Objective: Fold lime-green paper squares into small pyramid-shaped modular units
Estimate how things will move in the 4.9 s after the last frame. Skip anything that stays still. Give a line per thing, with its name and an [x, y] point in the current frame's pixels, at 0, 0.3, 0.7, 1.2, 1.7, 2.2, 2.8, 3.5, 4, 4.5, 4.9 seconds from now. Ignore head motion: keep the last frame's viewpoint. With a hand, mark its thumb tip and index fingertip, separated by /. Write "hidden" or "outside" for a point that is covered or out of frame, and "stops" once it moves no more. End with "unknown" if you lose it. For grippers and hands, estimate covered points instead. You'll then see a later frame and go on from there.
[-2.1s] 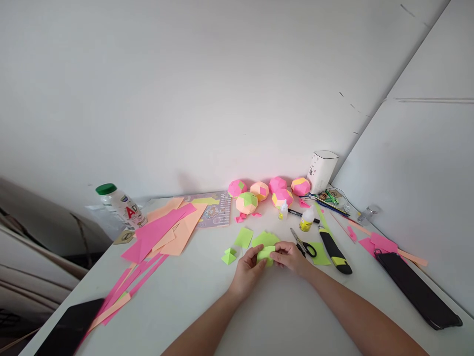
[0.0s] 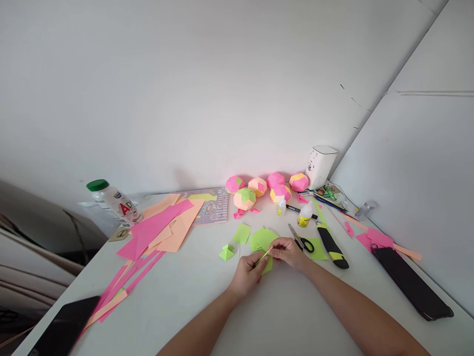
left hand: [269, 257]/[276, 261] [269, 257]/[275, 264] [270, 257]/[275, 265] [269, 258]/[267, 266] [268, 255]/[265, 261] [266, 252]/[265, 255] [266, 252]/[264, 259] [266, 253]/[262, 259] [262, 251]/[260, 254] [264, 254]/[263, 259] [262, 253]/[260, 259]

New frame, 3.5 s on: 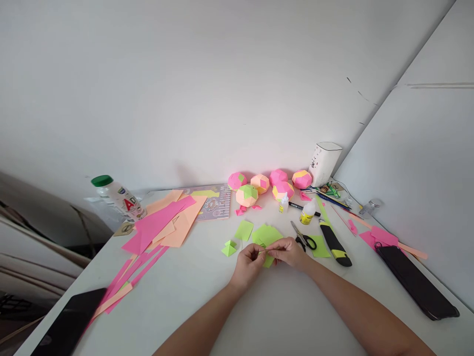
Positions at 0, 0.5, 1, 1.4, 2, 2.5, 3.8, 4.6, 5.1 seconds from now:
left hand: [268, 250]/[264, 256] [264, 248]/[262, 251] [266, 251]/[265, 255] [264, 250]/[262, 256] [267, 250]/[262, 258] [262, 245]/[260, 252] [270, 251]/[266, 256] [266, 249]/[262, 245] [269, 252]/[267, 240]
right hand: [269, 254]/[265, 252] [270, 251]/[267, 250] [269, 250]/[267, 253] [269, 249]/[269, 253] [272, 249]/[272, 252] [272, 244]/[272, 244] [270, 247]/[269, 245] [269, 249]/[268, 249] [270, 249]/[271, 251]

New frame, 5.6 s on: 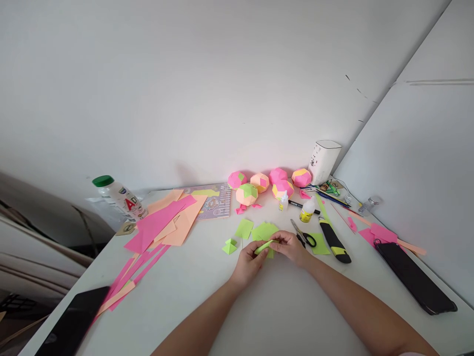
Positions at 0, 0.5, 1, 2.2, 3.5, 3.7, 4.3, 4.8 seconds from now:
lime-green creased paper square: [265, 247] [265, 248] [263, 248] [268, 254] [269, 256] stops
left hand: [269, 248]/[269, 245] [269, 249]/[271, 245] [269, 246]/[266, 250] [267, 245]/[262, 248] [266, 246]/[263, 247] [269, 249]/[265, 252] [262, 245]/[259, 250] [268, 250]/[264, 255]
right hand: [270, 244]/[269, 242] [271, 244]/[270, 245] [271, 244]/[271, 246] [269, 248]/[266, 250] [269, 248]/[266, 251] [269, 250]/[267, 253] [273, 247]/[275, 251] [271, 252]/[273, 255]

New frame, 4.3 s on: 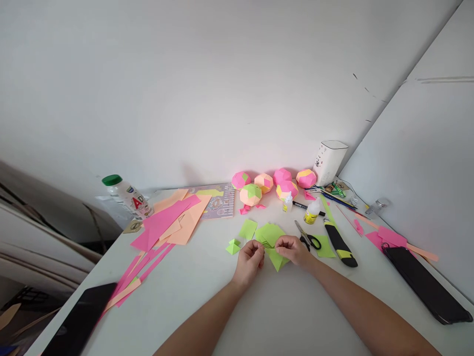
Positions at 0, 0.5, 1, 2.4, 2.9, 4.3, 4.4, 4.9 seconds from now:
left hand: [266, 246]/[263, 251] [272, 252]/[268, 257] [265, 244]/[260, 250] [270, 249]/[267, 243] [270, 251]/[269, 240] [270, 248]/[271, 248] stops
right hand: [277, 249]/[279, 253] [275, 254]/[277, 257] [280, 243]/[283, 247] [274, 248]/[271, 245] stops

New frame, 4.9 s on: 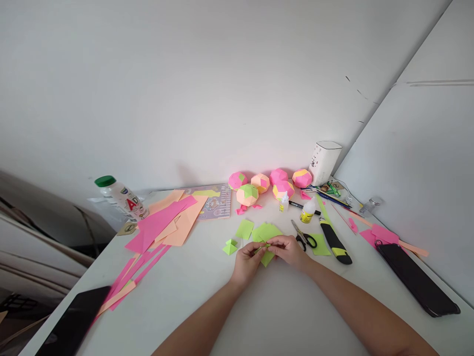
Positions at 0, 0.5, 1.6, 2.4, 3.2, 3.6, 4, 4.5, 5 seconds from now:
left hand: [267, 247]/[267, 246] [267, 247]/[268, 248] [267, 249]/[265, 252] [268, 250]/[262, 254] [262, 241]/[259, 247] [262, 243]/[256, 246] [267, 249]/[264, 242] stops
right hand: [268, 248]/[265, 244] [268, 249]/[265, 248] [269, 250]/[266, 251] [268, 250]/[270, 253] [270, 248]/[271, 249] [270, 246]/[273, 250] [270, 244]/[267, 240] stops

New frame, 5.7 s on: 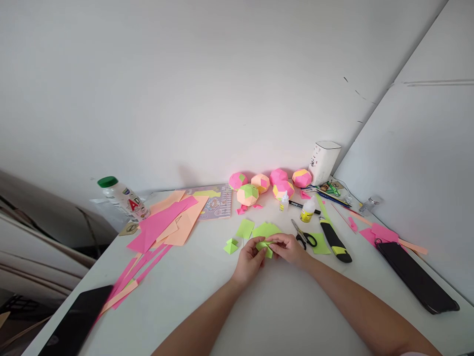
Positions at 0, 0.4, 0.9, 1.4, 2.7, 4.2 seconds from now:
left hand: [267, 246]/[264, 241] [268, 246]/[263, 242] [269, 246]/[264, 248] [269, 248]/[266, 250] [269, 248]/[263, 254] [261, 241]/[259, 251]
right hand: [269, 245]/[265, 242] [269, 250]/[264, 244] [269, 248]/[267, 247] [269, 247]/[267, 249] [270, 252]/[272, 257] [268, 253]/[265, 244]

